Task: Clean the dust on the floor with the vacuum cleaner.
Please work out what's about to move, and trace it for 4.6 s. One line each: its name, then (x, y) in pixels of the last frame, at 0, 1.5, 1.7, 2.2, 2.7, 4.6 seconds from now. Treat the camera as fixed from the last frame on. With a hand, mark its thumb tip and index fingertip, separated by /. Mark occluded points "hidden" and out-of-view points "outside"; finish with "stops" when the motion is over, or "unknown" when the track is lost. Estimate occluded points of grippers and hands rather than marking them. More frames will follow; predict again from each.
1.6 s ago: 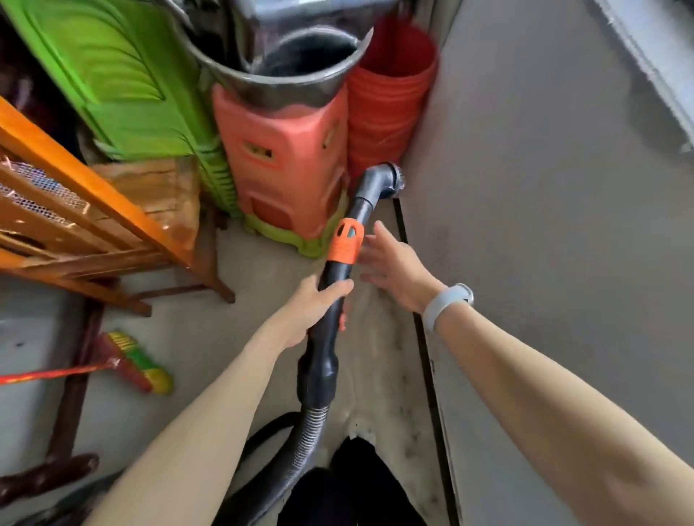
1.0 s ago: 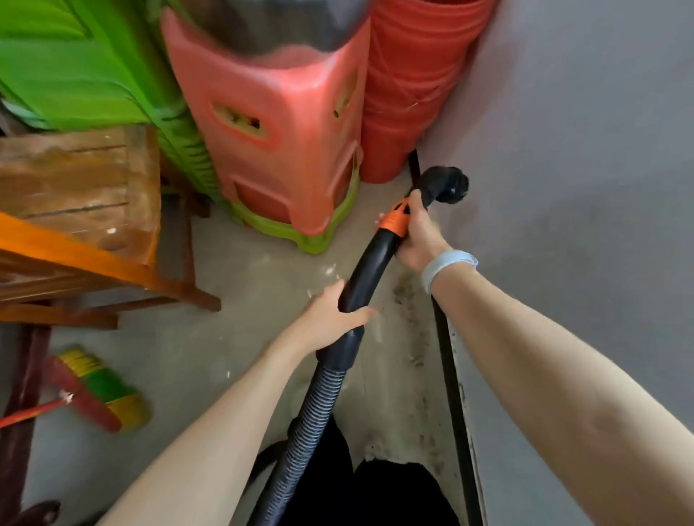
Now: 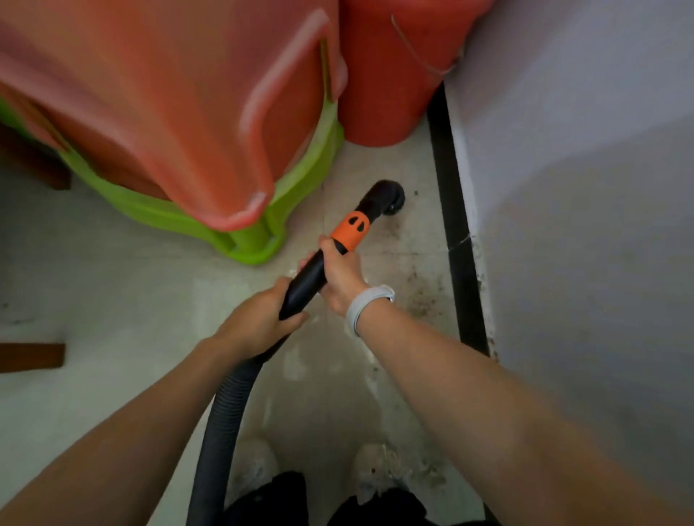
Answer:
black and orange vacuum hose with brush nozzle: (325, 260) (367, 205) (378, 224) (349, 249) (294, 295) (288, 339)
left hand: (307, 311)/(292, 285) (359, 240)/(349, 232) (367, 256)/(358, 249) (330, 287)/(321, 277) (287, 366)/(284, 358) (296, 347)/(283, 362)
right hand: (315, 243)/(318, 249) (363, 183)/(365, 192) (376, 199)/(376, 208) (362, 215)/(354, 229) (291, 259)/(288, 275) (308, 285)/(305, 295)

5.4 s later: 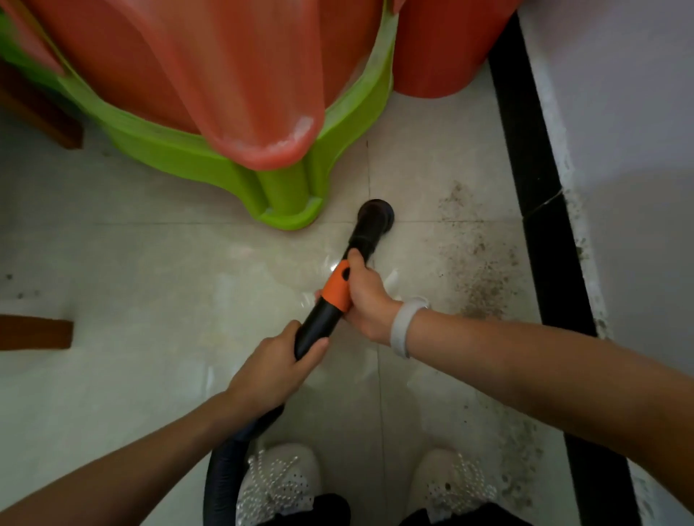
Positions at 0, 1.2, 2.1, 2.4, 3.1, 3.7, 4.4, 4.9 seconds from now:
black and orange vacuum hose with brush nozzle: (327, 312) (365, 298) (413, 235) (407, 277) (306, 299) (391, 304) (405, 237) (436, 238)
left hand: (326, 339)/(307, 345) (356, 323)/(337, 328) (413, 258)/(387, 264) (398, 297)/(380, 303) (307, 325)/(286, 342) (381, 324)/(357, 324) (400, 252)/(373, 270) (426, 255)/(395, 268)
right hand: (345, 253)/(337, 272) (376, 247)/(376, 260) (425, 189)/(421, 206) (428, 231)/(423, 246) (315, 242)/(319, 258) (418, 263)/(408, 276) (424, 205)/(416, 218) (457, 203)/(446, 217)

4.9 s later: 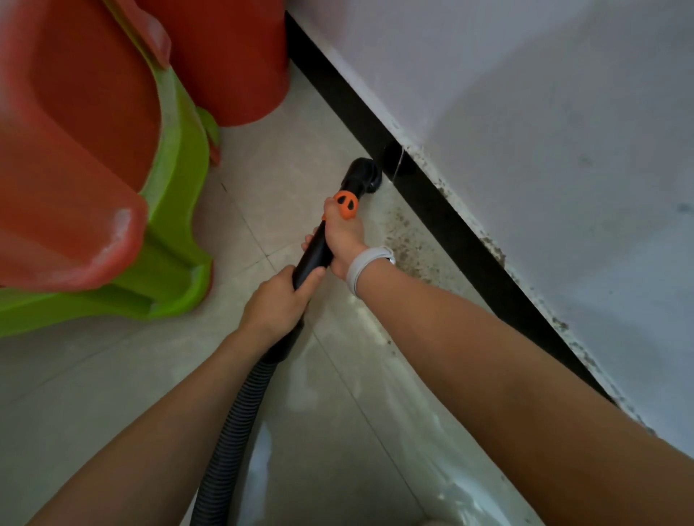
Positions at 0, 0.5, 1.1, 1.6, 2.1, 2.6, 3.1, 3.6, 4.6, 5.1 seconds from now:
black and orange vacuum hose with brush nozzle: (323, 244) (351, 293) (358, 321) (317, 260) (324, 312) (343, 367) (335, 348) (405, 393) (250, 348) (221, 379)
left hand: (321, 265)/(305, 290) (347, 316)/(326, 335) (351, 343)/(327, 364) (313, 287)/(298, 312) (316, 341)/(296, 360) (332, 404)/(304, 410) (322, 379)/(306, 400) (385, 423)/(365, 430) (239, 378)/(232, 403) (212, 404)/(209, 432)
right hand: (324, 204)/(323, 220) (360, 248)/(354, 267) (373, 275)/(368, 285) (316, 222)/(315, 238) (332, 269)/(328, 286) (356, 323)/(351, 341) (343, 303)/(341, 315) (416, 355)/(413, 366) (249, 306)/(253, 320) (231, 301)/(238, 312)

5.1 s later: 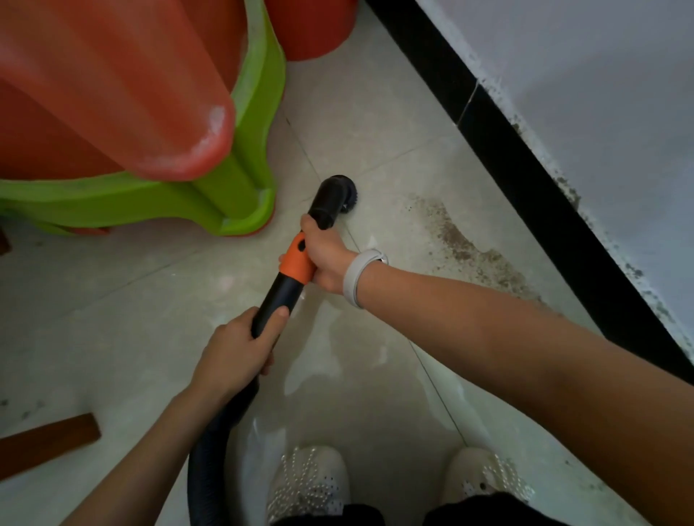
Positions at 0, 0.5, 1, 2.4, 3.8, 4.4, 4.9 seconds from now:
black and orange vacuum hose with brush nozzle: (286, 290) (298, 334) (322, 294) (307, 349) (306, 343) (302, 327) (378, 368)
left hand: (280, 307)/(275, 333) (317, 331)/(309, 350) (344, 280)/(336, 307) (323, 343)/(308, 383) (321, 302)/(319, 334) (317, 289)/(318, 327) (411, 346)/(395, 374)
right hand: (298, 220)/(301, 234) (308, 269)/(307, 283) (329, 228)/(328, 249) (319, 274)/(315, 297) (308, 239)/(309, 261) (310, 227)/(307, 252) (421, 291)/(410, 309)

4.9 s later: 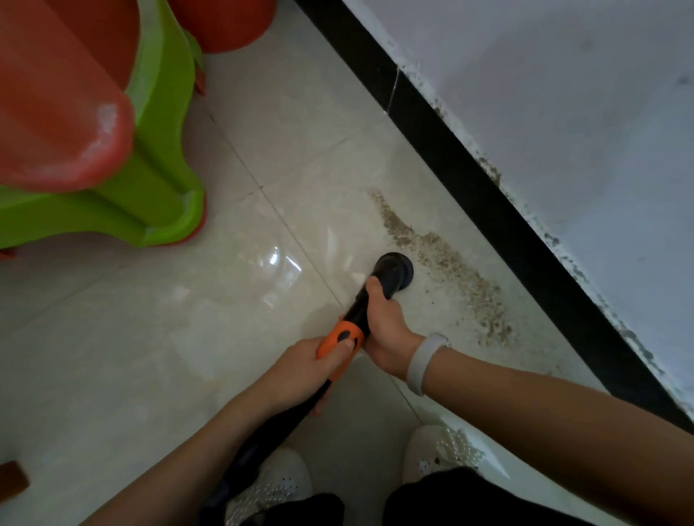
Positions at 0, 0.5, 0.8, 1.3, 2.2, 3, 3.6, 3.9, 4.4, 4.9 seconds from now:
black and orange vacuum hose with brush nozzle: (327, 363) (305, 374) (284, 348) (303, 263) (329, 320) (359, 333) (352, 286) (382, 324) (383, 331) (470, 458)
left hand: (354, 336)/(343, 367) (328, 348)/(319, 376) (304, 321)/(297, 357) (325, 228)/(318, 265) (356, 290)/(345, 319) (389, 309)/(374, 334) (381, 256)/(367, 291) (416, 298)/(395, 324) (429, 308)/(389, 337) (418, 268)/(354, 269)
right hand: (365, 280)/(357, 299) (338, 289)/(329, 305) (308, 263)/(300, 283) (326, 181)/(317, 205) (367, 236)/(362, 256) (402, 261)/(394, 280) (394, 214)/(380, 235) (433, 257)/(413, 274) (439, 252)/(423, 274) (524, 140)/(498, 178)

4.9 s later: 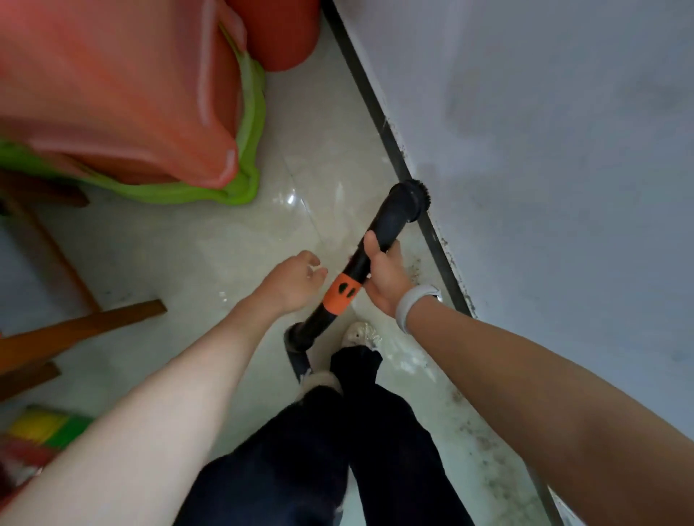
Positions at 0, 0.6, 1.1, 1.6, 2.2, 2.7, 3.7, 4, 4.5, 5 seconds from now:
black and orange vacuum hose with brush nozzle: (335, 304) (354, 315) (423, 361) (467, 491) (414, 369) (384, 324) (386, 312) (369, 339) (400, 325) (414, 305)
left hand: (325, 266)/(318, 259) (289, 263)/(296, 265) (425, 246)/(416, 247) (515, 435)/(518, 421) (430, 309)/(424, 311) (356, 271)/(359, 244) (354, 262)/(370, 227) (352, 260)/(371, 230) (350, 262)/(371, 232) (359, 281)/(380, 252)
right hand: (364, 236)/(369, 236) (375, 238)/(387, 235) (444, 274)/(464, 268) (479, 422)/(496, 416) (407, 360)/(428, 358) (377, 319)/(397, 311) (381, 307)/(399, 303) (366, 332)/(384, 322) (392, 318)/(411, 317) (409, 300)/(427, 301)

